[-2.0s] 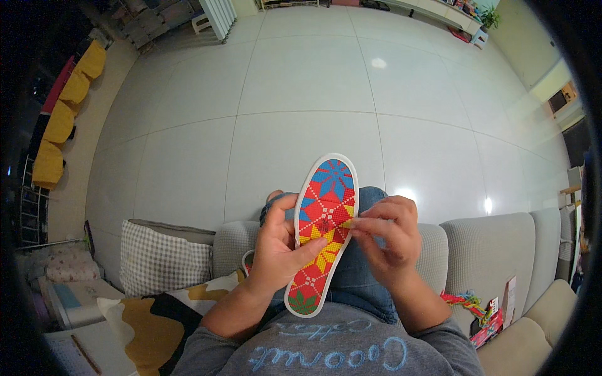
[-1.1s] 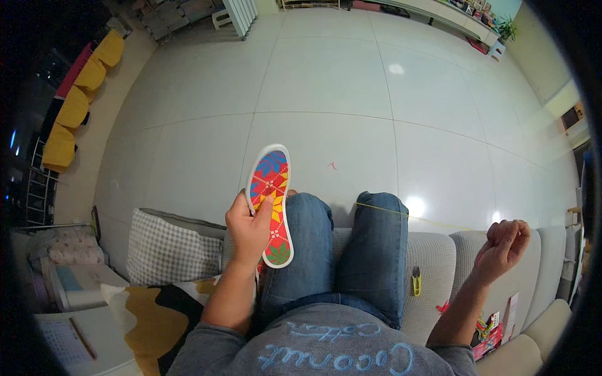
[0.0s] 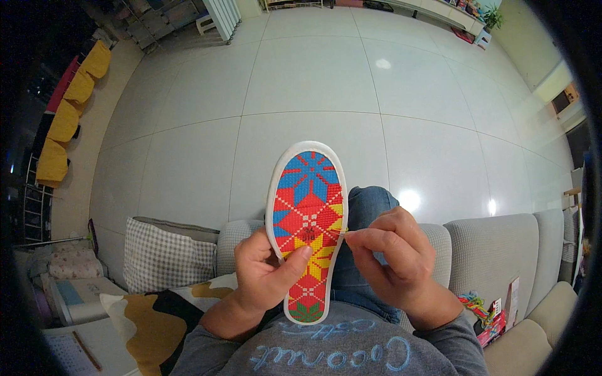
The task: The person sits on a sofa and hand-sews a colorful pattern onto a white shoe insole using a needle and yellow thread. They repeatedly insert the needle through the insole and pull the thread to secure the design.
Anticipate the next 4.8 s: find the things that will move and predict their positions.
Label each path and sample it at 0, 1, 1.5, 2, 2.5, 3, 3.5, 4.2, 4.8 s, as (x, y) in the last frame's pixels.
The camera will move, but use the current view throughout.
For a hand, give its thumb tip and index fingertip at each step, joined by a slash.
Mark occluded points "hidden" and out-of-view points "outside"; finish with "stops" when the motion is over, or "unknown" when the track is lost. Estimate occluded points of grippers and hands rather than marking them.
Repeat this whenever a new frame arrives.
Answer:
white insole with colorful embroidery: (309, 230) (327, 231) (325, 231) (329, 232) (307, 221) (291, 228) (312, 236) (315, 237) (331, 233)
needle with yellow thread: (342, 233) (354, 242) (350, 248) (347, 250) (388, 215) (393, 217) (329, 254) (321, 247) (336, 233)
left hand: (307, 249)/(307, 230) (320, 244)/(322, 218) (320, 240)/(320, 205) (323, 242)/(322, 210) (302, 228)/(302, 194) (276, 216)/(318, 208) (310, 217)/(357, 221) (320, 244)/(355, 229) (325, 234)/(316, 208)
right hand: (355, 249)/(356, 235) (363, 218)/(354, 213) (374, 199)/(370, 208) (353, 225)/(345, 225) (449, 183)/(442, 188) (468, 195)/(466, 192) (339, 284)/(349, 257) (335, 261)/(331, 250) (366, 226)/(371, 205)

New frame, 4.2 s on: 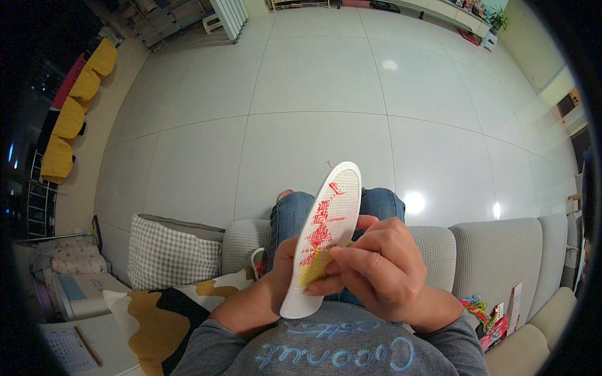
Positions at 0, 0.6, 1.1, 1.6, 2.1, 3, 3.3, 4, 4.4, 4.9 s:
white insole with colorful embroidery: (322, 239) (338, 234) (334, 234) (317, 219) (276, 209) (326, 232) (327, 231) (347, 231) (339, 232) (336, 232)
needle with yellow thread: (327, 249) (342, 234) (351, 225) (362, 217) (419, 207) (359, 239) (356, 236) (352, 239) (367, 219) (381, 200)
left hand: (326, 246)/(362, 231) (331, 236)/(323, 209) (336, 238)/(325, 205) (319, 216)/(314, 200) (275, 201)/(271, 191) (325, 247)/(323, 222) (325, 249)/(323, 226) (334, 248)/(335, 232) (335, 244)/(336, 216) (330, 243)/(332, 213)
right hand: (341, 263)/(337, 252) (373, 229)/(378, 208) (363, 234)/(366, 222) (390, 225)/(394, 216) (513, 204)/(512, 201) (371, 250)/(373, 238) (370, 252)/(372, 240) (353, 249)/(363, 238) (362, 229)/(350, 230) (396, 190)/(393, 197)

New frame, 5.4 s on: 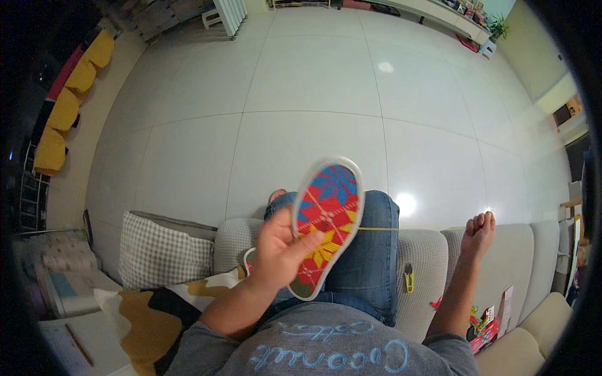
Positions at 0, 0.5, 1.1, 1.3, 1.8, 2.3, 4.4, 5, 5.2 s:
white insole with colorful embroidery: (326, 226) (321, 228) (309, 238) (310, 239) (311, 239) (314, 240) (341, 248) (339, 247) (337, 244)
needle with yellow thread: (404, 229) (380, 221) (325, 251) (321, 251) (320, 249) (324, 252) hidden hidden hidden
left hand: (320, 231)/(321, 208) (310, 230)/(324, 201) (313, 220)/(355, 221) (316, 222)/(356, 223) (318, 224)/(356, 220) (314, 229)/(351, 218) (338, 239)/(327, 222) stops
right hand: (489, 210)/(486, 215) (419, 205)/(420, 203) (327, 283)/(343, 255) (323, 285)/(337, 252) (321, 286)/(335, 248) (340, 262)/(339, 254) (379, 239)/(375, 207) (378, 230)/(378, 207) (386, 230)/(393, 221)

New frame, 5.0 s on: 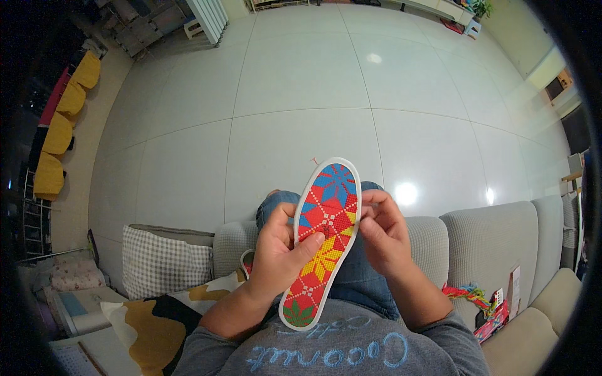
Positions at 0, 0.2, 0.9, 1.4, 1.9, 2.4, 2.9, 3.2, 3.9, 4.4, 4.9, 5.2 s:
white insole with colorful embroidery: (324, 241) (321, 238) (320, 242) (297, 222) (249, 199) (289, 229) (296, 234) (299, 232) (306, 230) (318, 228) (318, 227) (314, 239)
needle with yellow thread: hidden hidden (334, 241) (330, 223) (412, 214) (352, 241) (327, 229) (326, 231) (336, 237) (341, 238) (337, 237) (347, 205)
left hand: (320, 232)/(310, 213) (318, 232)/(309, 214) (321, 242)/(307, 216) (299, 211)/(298, 206) (246, 192)/(245, 192) (291, 233)/(287, 215) (303, 246)/(298, 223) (306, 248)/(299, 227) (305, 241)/(302, 223) (312, 238)/(312, 210) (313, 238)/(311, 210) (310, 242)/(309, 210)
right hand: (362, 221)/(361, 197) (370, 220)/(377, 210) (346, 258)/(342, 245) (362, 238)/(370, 234) (542, 247)/(538, 241) (370, 260)/(373, 251) (342, 245)/(340, 234) (342, 247)/(342, 236) (348, 229)/(352, 219) (348, 211)/(338, 212) (343, 216)/(335, 216) (364, 199)/(360, 201)

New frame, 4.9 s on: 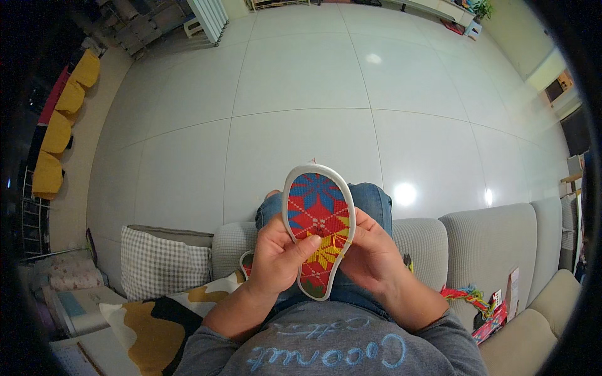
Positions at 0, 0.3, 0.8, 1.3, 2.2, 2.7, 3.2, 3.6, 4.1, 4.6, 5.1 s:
white insole with colorful embroidery: (320, 230) (316, 242) (290, 216) (303, 232) (301, 239) (302, 241) (302, 242) (313, 236) (317, 240) (325, 240) (314, 238)
needle with yellow thread: (339, 241) (349, 208) (387, 213) (364, 208) (303, 247) (303, 249) (304, 249) (317, 244) (323, 238) (328, 232) (333, 226)
left hand: (315, 241)/(313, 213) (312, 245)/(311, 213) (288, 224)/(286, 199) (291, 227)/(316, 199) (298, 225)/(342, 209) (299, 226)/(342, 210) (299, 229)/(342, 210) (306, 239)/(309, 195) (316, 243)/(303, 207) (320, 244)/(308, 213) (326, 236)/(316, 212)
right hand: (345, 219)/(336, 219) (367, 202)/(362, 204) (458, 194)/(455, 197) (388, 204)/(388, 202) (322, 264)/(317, 246) (319, 264)/(316, 250) (323, 260)/(315, 249) (337, 252)/(337, 242) (342, 238)/(345, 213) (352, 242)/(356, 205) (344, 243)/(337, 230)

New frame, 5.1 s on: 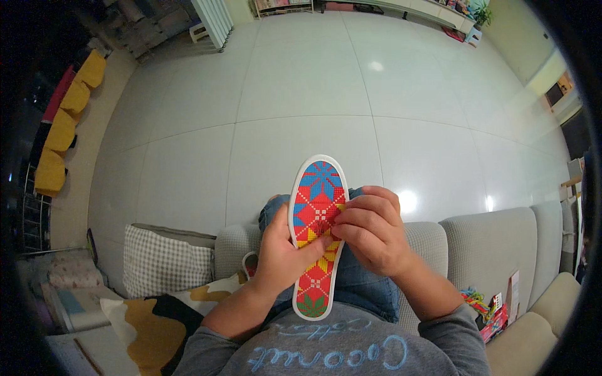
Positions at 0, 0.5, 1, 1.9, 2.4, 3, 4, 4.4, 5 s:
white insole with colorful embroidery: (317, 235) (277, 210) (281, 218) (297, 232) (324, 225) (323, 230) (284, 226) (296, 233) (303, 234)
needle with yellow thread: (335, 224) (355, 227) (390, 208) (329, 234) (329, 234) hidden (382, 211) (331, 243) (306, 240)
left hand: (328, 233)/(319, 210) (283, 207)/(281, 203) (285, 214)/(285, 205) (304, 246)/(298, 224) (314, 242)/(312, 229) (318, 241)/(317, 208) (276, 214)/(312, 205) (281, 203)/(345, 211) (292, 208)/(344, 213)
right hand: (346, 240)/(339, 227) (442, 215)/(439, 212) (474, 206)/(476, 201) (341, 253)/(340, 234) (331, 239)/(348, 230) (347, 222)/(335, 220) (448, 190)/(447, 188) (351, 248)/(348, 239) (321, 256)/(319, 241)

